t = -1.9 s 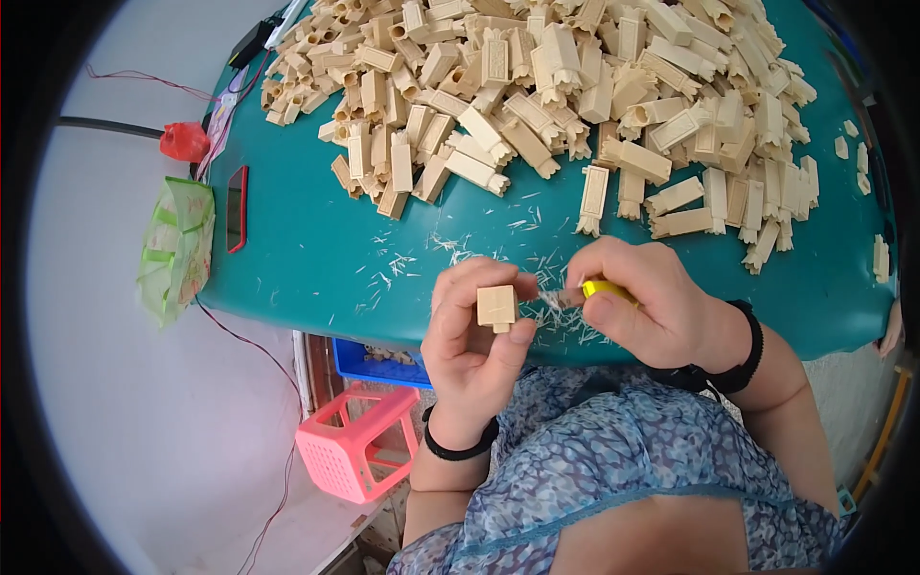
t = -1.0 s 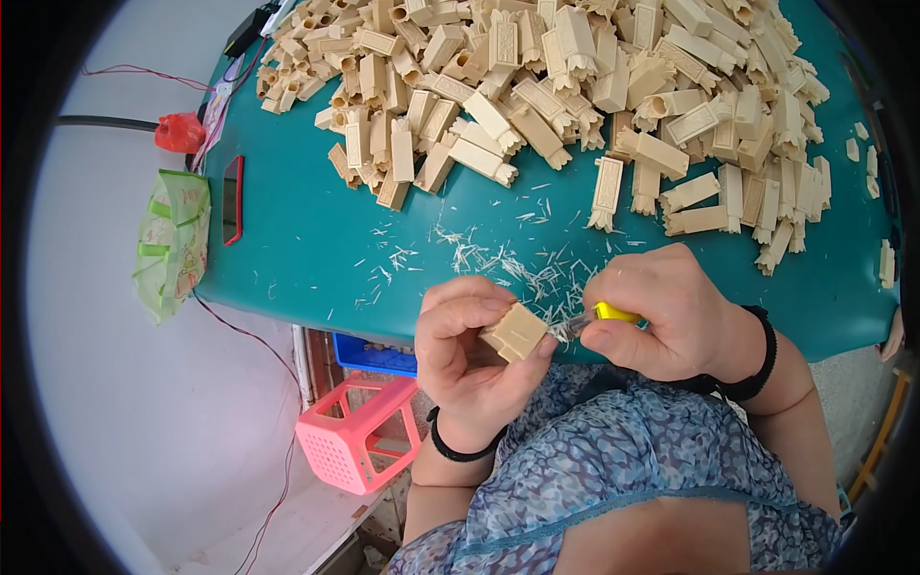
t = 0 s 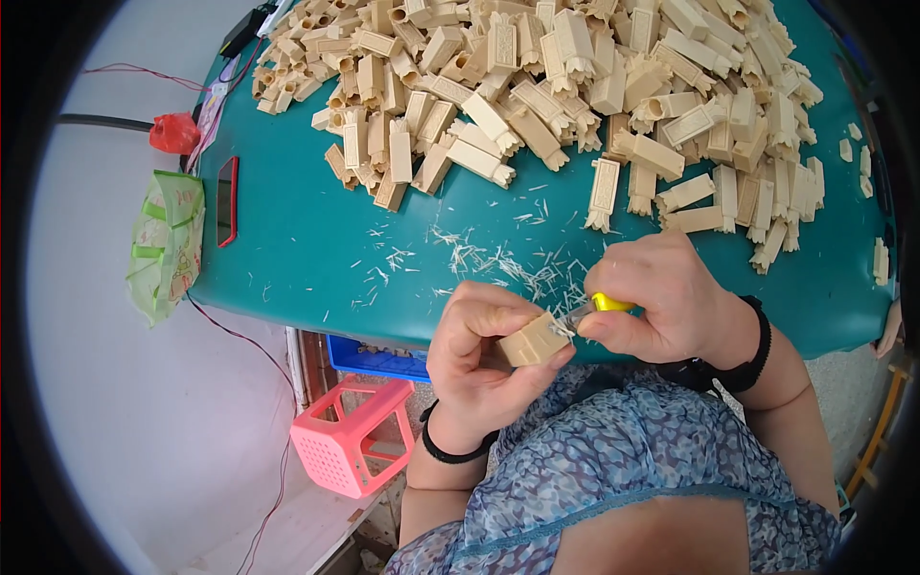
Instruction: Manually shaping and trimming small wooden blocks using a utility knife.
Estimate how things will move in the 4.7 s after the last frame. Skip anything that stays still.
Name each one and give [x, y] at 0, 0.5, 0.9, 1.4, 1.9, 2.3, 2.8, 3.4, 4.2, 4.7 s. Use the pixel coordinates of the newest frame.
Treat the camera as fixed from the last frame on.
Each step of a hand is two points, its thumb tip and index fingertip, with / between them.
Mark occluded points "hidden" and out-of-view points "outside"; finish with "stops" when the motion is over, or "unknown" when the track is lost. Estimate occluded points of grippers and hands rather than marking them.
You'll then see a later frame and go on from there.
yellow utility knife: [599, 302] [615, 267] [628, 272] [630, 286] [628, 271] [615, 287] [600, 312] [598, 310] [607, 269] [614, 262]
carved beige hollow block: [535, 341] [487, 327] [558, 323] [561, 320] [581, 334] [539, 306] [553, 261] [536, 257] [358, 386] hidden
left hand: [567, 352]/[520, 322] [520, 351]/[480, 292] [540, 346]/[526, 304] [581, 353]/[535, 290] [570, 343]/[542, 288] [533, 331]/[494, 298] [550, 329]/[521, 314] [547, 325]/[527, 322] [355, 383]/[346, 375] [472, 200]/[486, 169]
right hand: [581, 330]/[620, 307] [582, 303]/[594, 283] [590, 308]/[592, 285] [583, 317]/[586, 295] [593, 317]/[586, 288] [605, 314]/[606, 290] [584, 341]/[597, 318] [577, 337]/[598, 316] [600, 284]/[606, 283] [606, 277]/[611, 273]

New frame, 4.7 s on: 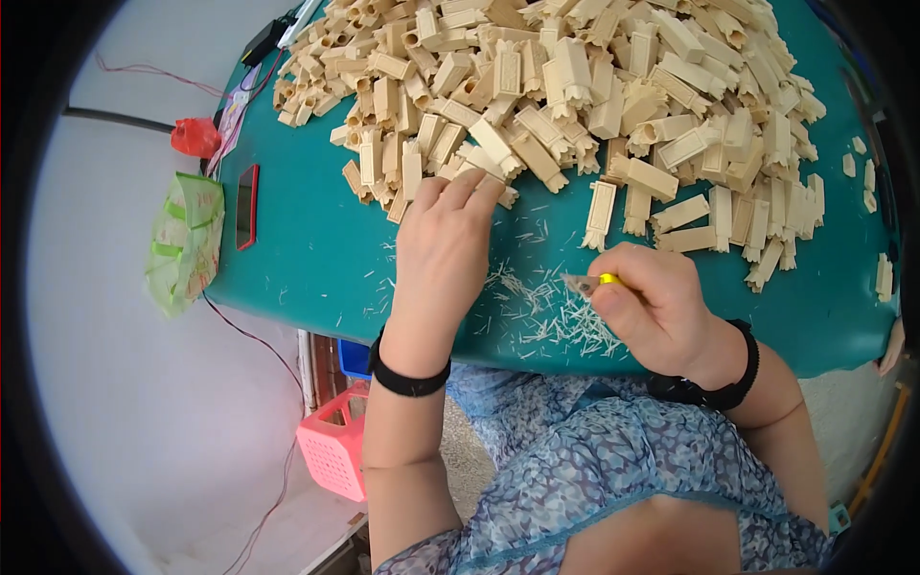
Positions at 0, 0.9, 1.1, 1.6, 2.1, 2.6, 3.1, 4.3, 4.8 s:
yellow utility knife: [601, 280] [651, 266] [657, 270] [654, 259] [645, 265] [639, 268] [622, 319] [608, 321] [649, 288]
carved beige hollow block: [496, 188] [592, 332] [598, 317] [606, 313] [591, 309] [592, 325] [553, 281] [534, 280] [562, 297]
left hand: [478, 219]/[491, 190] [581, 333]/[555, 276] [593, 324]/[560, 270] [595, 325]/[568, 262] [596, 332]/[562, 276] [611, 346]/[568, 294] [545, 330]/[516, 313] [535, 331]/[505, 327] [522, 326]/[515, 297]
right hand: [591, 294]/[600, 290] [619, 303]/[618, 279] [627, 320]/[622, 287] [617, 291]/[615, 274] [610, 299]/[607, 275] [606, 300]/[603, 276] [598, 355]/[604, 320] [584, 352]/[598, 322] [597, 310]/[602, 267]

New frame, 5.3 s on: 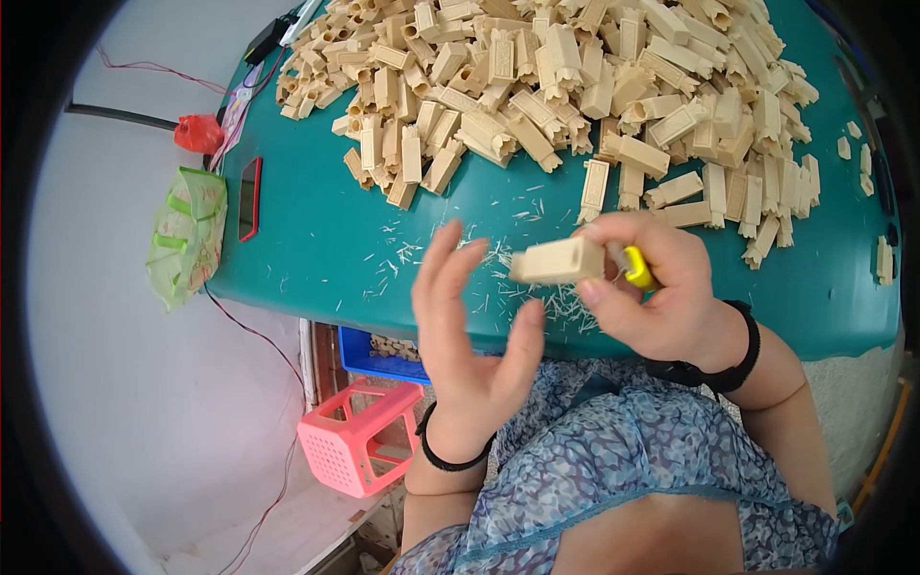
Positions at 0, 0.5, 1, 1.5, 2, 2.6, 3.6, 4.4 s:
yellow utility knife: [634, 266] [584, 302] [584, 300] [585, 268] [585, 239] [578, 303] [579, 313] [582, 246]
carved beige hollow block: [558, 262] [490, 318] [497, 316] [507, 321] [557, 328] [501, 317] [498, 328] [537, 358]
left hand: [520, 294]/[479, 244] [528, 322]/[472, 288] [535, 318]/[473, 296] [541, 325]/[490, 298] [585, 343]/[559, 293] [530, 328]/[492, 292] [537, 342]/[479, 306] [561, 371]/[527, 325]
right hand: [590, 280]/[594, 229] [571, 330]/[580, 308] [568, 326]/[587, 308] unknown

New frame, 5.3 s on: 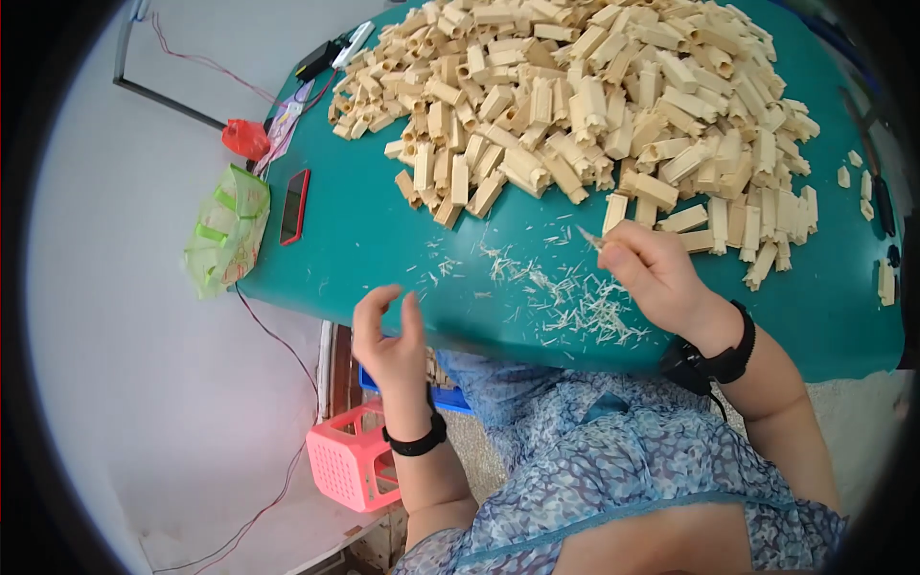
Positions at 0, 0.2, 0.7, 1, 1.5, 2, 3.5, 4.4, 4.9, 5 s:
yellow utility knife: [597, 241] [610, 246] [624, 222] [616, 255] [603, 292] [600, 303] [598, 277] [598, 313] stops
carved beige hollow block: [563, 175] [563, 175] [571, 175] [553, 270] [534, 316] [533, 309] [531, 314] [531, 314] [538, 317] [542, 319]
left hand: [408, 301]/[396, 296] [525, 223]/[510, 205] [574, 194]/[559, 169] [570, 285]/[547, 246] [572, 328]/[529, 285] [564, 319]/[517, 288] [565, 323]/[517, 277] [562, 332]/[514, 294] [565, 335]/[524, 296] [570, 339]/[532, 298]
right hand: [605, 252]/[610, 263] [611, 257]/[611, 265] [625, 232]/[622, 242] [615, 260]/[615, 268] [591, 306]/[598, 301] [587, 325]/[597, 309] [588, 287]/[607, 293] [583, 336]/[603, 318] [583, 335]/[606, 315] [586, 331]/[607, 308]

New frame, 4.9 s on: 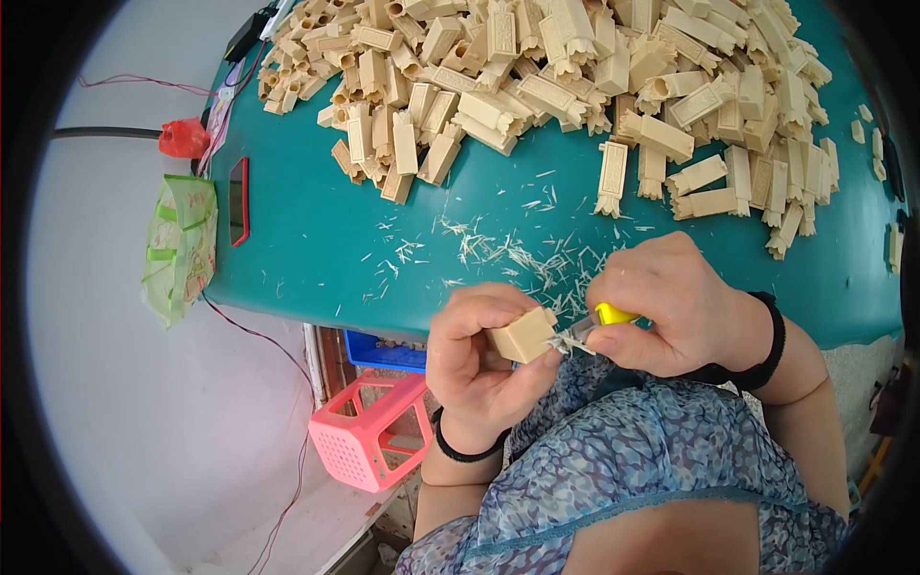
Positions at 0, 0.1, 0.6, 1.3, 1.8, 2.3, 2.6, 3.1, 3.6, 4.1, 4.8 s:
yellow utility knife: [604, 313] [604, 308] [602, 234] [642, 284] [639, 293] [613, 312] [612, 319] [608, 309] [611, 301] [647, 317] [644, 262]
carved beige hollow block: [525, 335] [531, 336] [521, 327] [578, 338] [576, 338] [549, 266] [546, 262] [536, 264] [526, 267] [563, 268] [407, 377]
left hand: [563, 350]/[503, 308] [570, 352]/[515, 309] [547, 340]/[505, 302] [552, 359]/[543, 283] [561, 343]/[541, 268] [551, 330]/[519, 317] [554, 334]/[535, 322] [553, 326]/[541, 319] [533, 324]/[509, 323] [563, 316]/[557, 305] [399, 374]/[391, 362]
right hand: [587, 350]/[614, 316] [590, 342]/[616, 306] [604, 248]/[613, 259] [600, 323]/[602, 296] [605, 326]/[606, 295] [596, 345]/[606, 319] [593, 354]/[611, 326] [584, 346]/[609, 314] [586, 341]/[605, 305] [599, 322]/[586, 291] [620, 277]/[617, 254]

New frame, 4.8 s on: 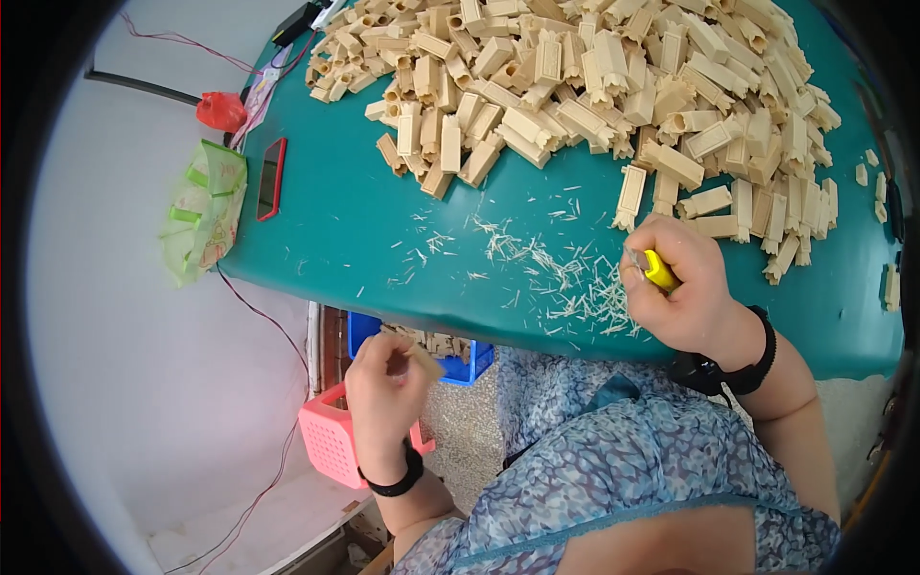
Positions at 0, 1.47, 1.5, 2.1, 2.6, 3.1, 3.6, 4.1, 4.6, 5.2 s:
yellow utility knife: [653, 267] [701, 220] [707, 214] [693, 208] [697, 248] [645, 291] [639, 295] [645, 294] [677, 255] [639, 280]
carved beige hollow block: [450, 144] [642, 220] [647, 212] [651, 246] [607, 230] [589, 232] [589, 233] [587, 242] [594, 253] [559, 289]
left hand: [412, 358]/[407, 344] [650, 253]/[624, 183] [657, 245]/[632, 176] [656, 263]/[632, 179] [594, 267]/[559, 238] [580, 299]/[573, 283] [583, 299]/[585, 281] [576, 300]/[569, 287] [568, 295]/[531, 243] [586, 317]/[558, 254]
right hand: [631, 279]/[630, 258] [652, 244]/[655, 215] [659, 233]/[662, 206] [667, 222]/[661, 214] [683, 263]/[670, 236] [626, 316]/[634, 294] [620, 322]/[632, 299] [626, 326]/[634, 299] [623, 275]/[633, 232] [630, 304]/[623, 288]

